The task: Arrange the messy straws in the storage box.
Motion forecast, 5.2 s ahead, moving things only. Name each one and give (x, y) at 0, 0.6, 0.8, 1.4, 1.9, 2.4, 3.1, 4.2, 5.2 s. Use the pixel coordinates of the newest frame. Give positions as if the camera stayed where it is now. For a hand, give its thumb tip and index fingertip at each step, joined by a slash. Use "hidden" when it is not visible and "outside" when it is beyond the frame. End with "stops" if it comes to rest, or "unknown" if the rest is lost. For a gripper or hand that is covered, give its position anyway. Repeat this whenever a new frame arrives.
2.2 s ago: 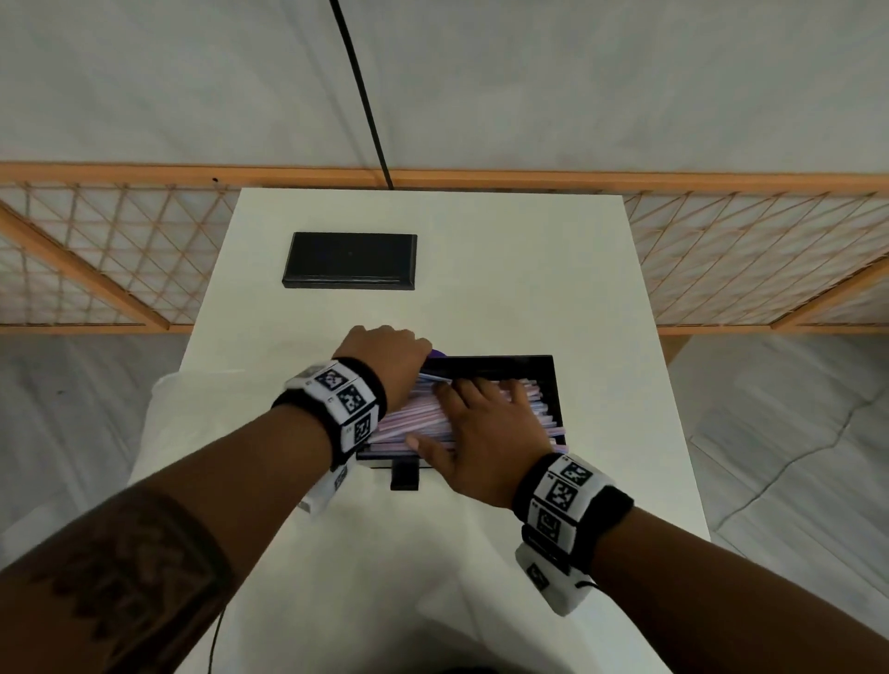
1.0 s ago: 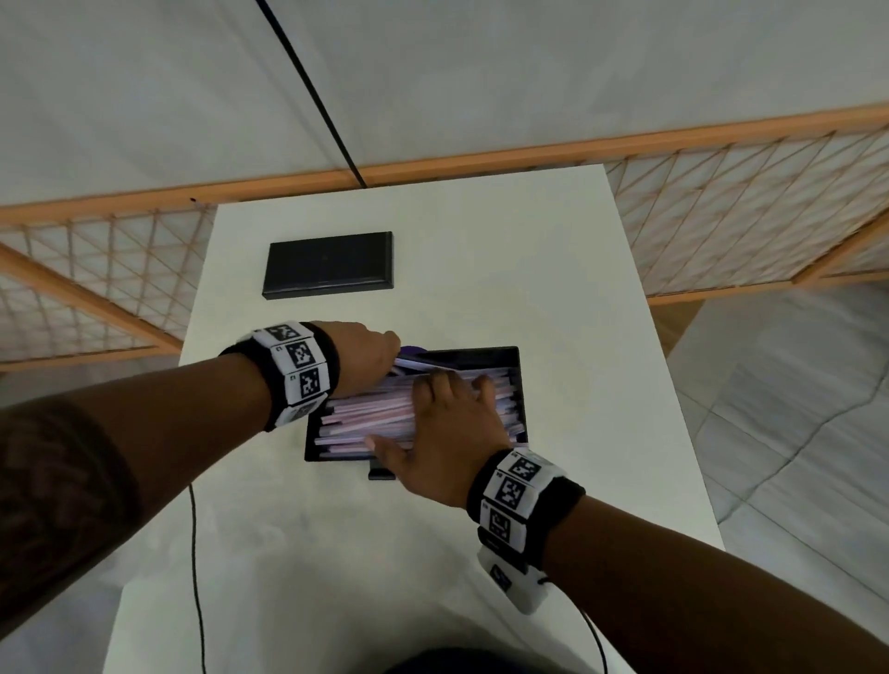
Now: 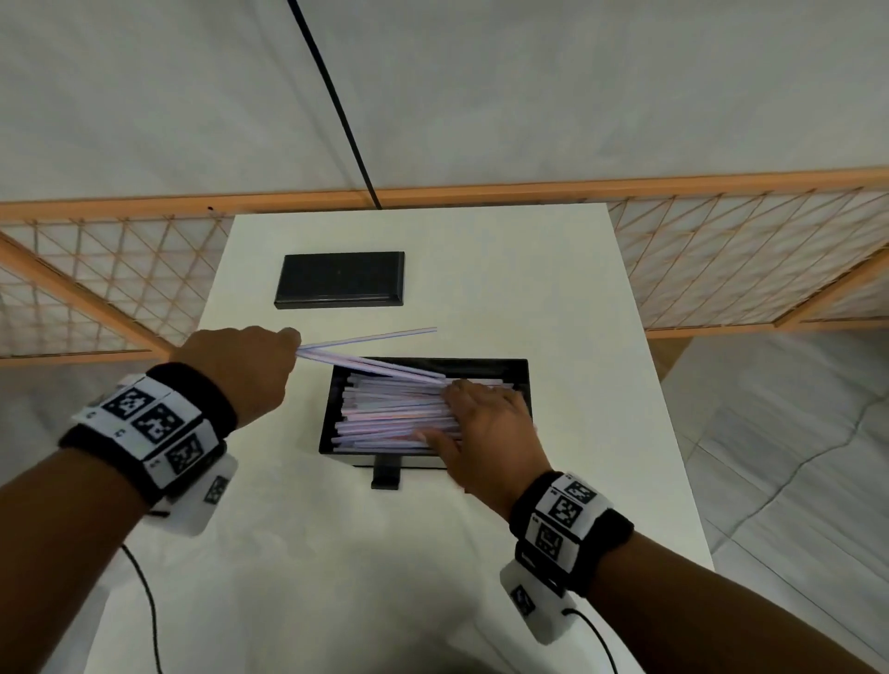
single striped straw: hidden hidden hidden hidden (401, 377) (361, 341) hidden hidden hidden
single striped straw: hidden hidden hidden hidden hidden hidden hidden (477, 460) (510, 501)
left hand: (276, 357)/(287, 354) (363, 367)/(372, 354) (351, 375)/(354, 360) (347, 363)/(351, 365) (350, 363)/(350, 361) (269, 309)/(304, 310) (399, 446)/(414, 335) (398, 446)/(406, 356) (398, 445)/(410, 348)
right hand: (420, 430)/(443, 400) (393, 468)/(413, 378) (384, 467)/(419, 377) (388, 464)/(420, 408) (387, 462)/(416, 400) (380, 468)/(410, 398) (468, 470)/(471, 465) (478, 468)/(494, 474) (604, 477)/(619, 478)

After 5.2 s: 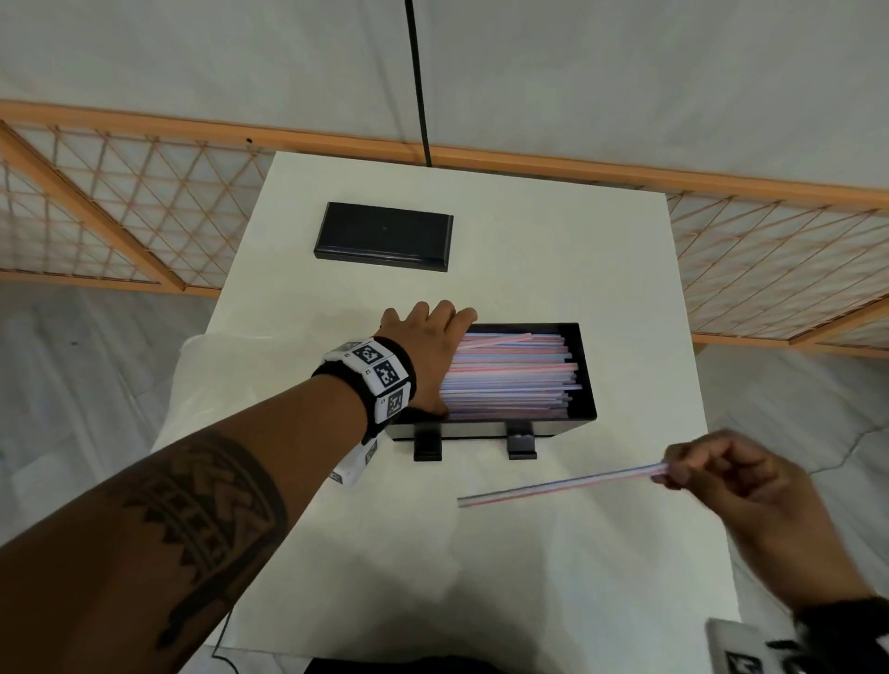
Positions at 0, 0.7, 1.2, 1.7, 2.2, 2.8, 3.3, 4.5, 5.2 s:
pile of pink and blue striped straws: (489, 375) (481, 379) (482, 379) (482, 392) (481, 391) (482, 367) stops
single striped straw: (567, 485) (486, 405) hidden hidden hidden hidden hidden hidden hidden
left hand: (444, 413)/(465, 317) (434, 380)/(439, 351) (463, 411)/(459, 335) (426, 405)/(447, 360) (428, 409)/(440, 381) (454, 396)/(453, 338) (432, 391)/(435, 347) (438, 368)/(440, 341) (439, 371)/(439, 347)
right hand: (675, 474)/(688, 476) (562, 395)/(573, 399) (570, 396)/(580, 402) (524, 403)/(508, 366) (521, 407)/(520, 382) (488, 403)/(508, 342) (479, 461)/(486, 396) (474, 457)/(482, 417) (470, 461)/(454, 409)

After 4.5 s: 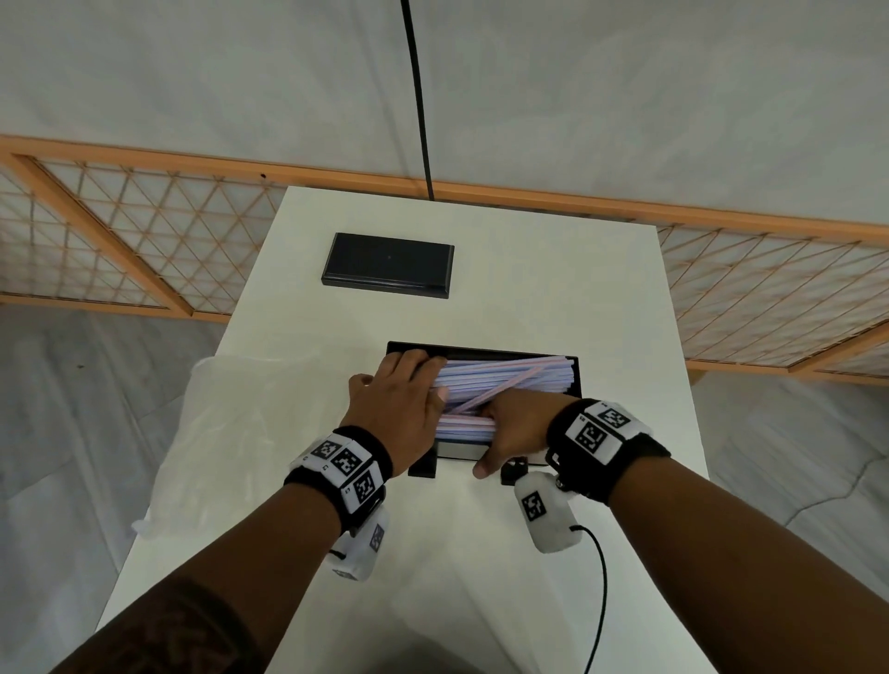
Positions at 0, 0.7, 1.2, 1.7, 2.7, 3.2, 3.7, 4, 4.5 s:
left hand: (439, 389)/(441, 363) (439, 392)/(440, 369) (441, 392)/(440, 370) (439, 381)/(444, 367) (436, 373)/(450, 374) (438, 383)/(449, 378) (417, 367)/(432, 366) (457, 401)/(467, 380) (429, 398)/(454, 373)
right hand: (473, 476)/(481, 438) (469, 480)/(455, 430) (471, 483)/(456, 429) (469, 479)/(480, 407) (471, 434)/(483, 410) (524, 395)/(494, 366) (564, 395)/(552, 392) (484, 453)/(477, 449) (511, 492)/(504, 496)

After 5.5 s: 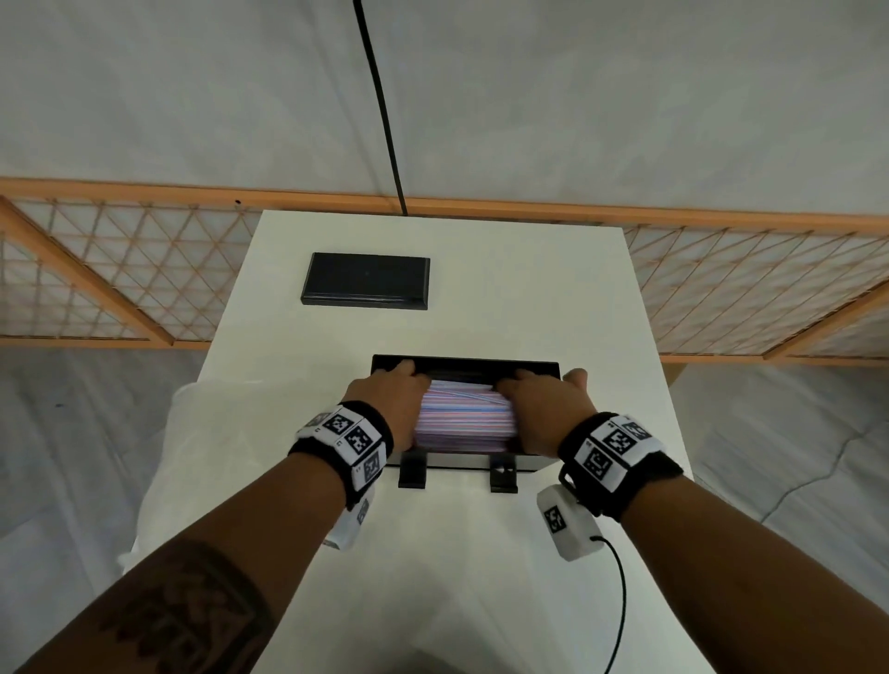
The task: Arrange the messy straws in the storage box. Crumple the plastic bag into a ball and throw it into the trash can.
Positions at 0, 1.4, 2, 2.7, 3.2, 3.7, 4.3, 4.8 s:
black storage box: (465, 411) (462, 409) (469, 410) (466, 407) (467, 408) (458, 402) (480, 396) (467, 402)
pile of pink and blue striped straws: (465, 416) (463, 408) (470, 408) (469, 405) (468, 406) (455, 401) (473, 395) (466, 399)
left hand: (411, 440)/(422, 396) (357, 356)/(386, 361) (371, 362)/(404, 368) (398, 375)/(391, 351) (376, 352)/(398, 360) (357, 358)/(396, 369) (389, 336)/(413, 343) (374, 345)/(405, 351)
right hand: (509, 441)/(500, 400) (557, 380)/(541, 365) (575, 385)/(552, 364) (569, 378)/(566, 352) (566, 378)/(565, 351) (562, 363)/(559, 337) (587, 373)/(567, 354) (573, 376)/(562, 353)

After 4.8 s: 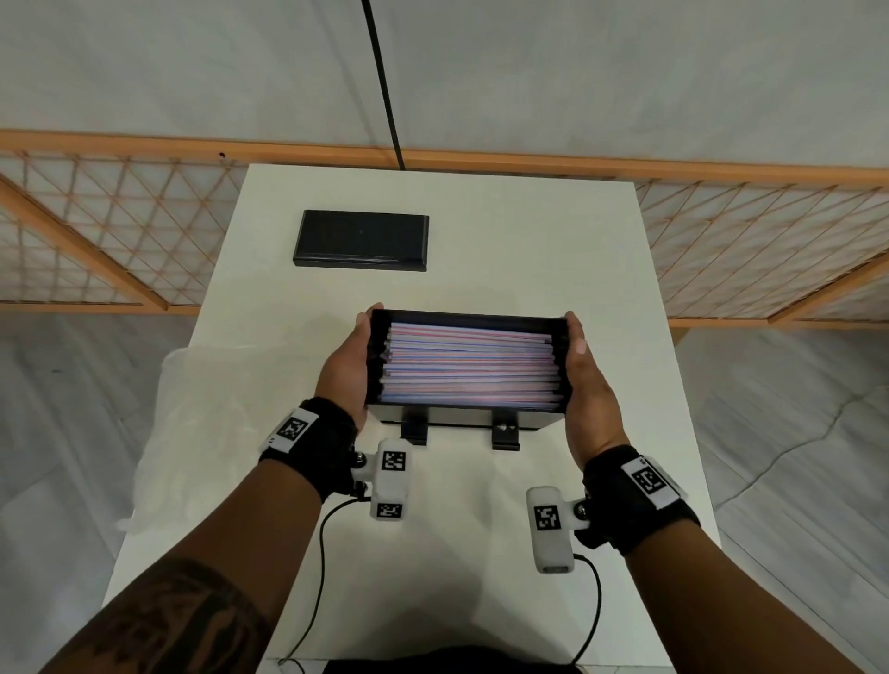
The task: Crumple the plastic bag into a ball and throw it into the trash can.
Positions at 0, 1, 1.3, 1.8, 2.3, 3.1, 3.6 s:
left hand: (370, 307)/(403, 314) (391, 330)/(382, 306) (418, 387)/(424, 334) (437, 358)/(425, 314) (355, 307)/(389, 306) (358, 314)/(395, 310) (289, 484)/(236, 413)
right hand: (580, 339)/(568, 316) (578, 337)/(578, 316) (488, 397)/(486, 335) (506, 353)/(516, 319) (572, 326)/(560, 309) (576, 333)/(569, 308) (527, 354)/(505, 341)

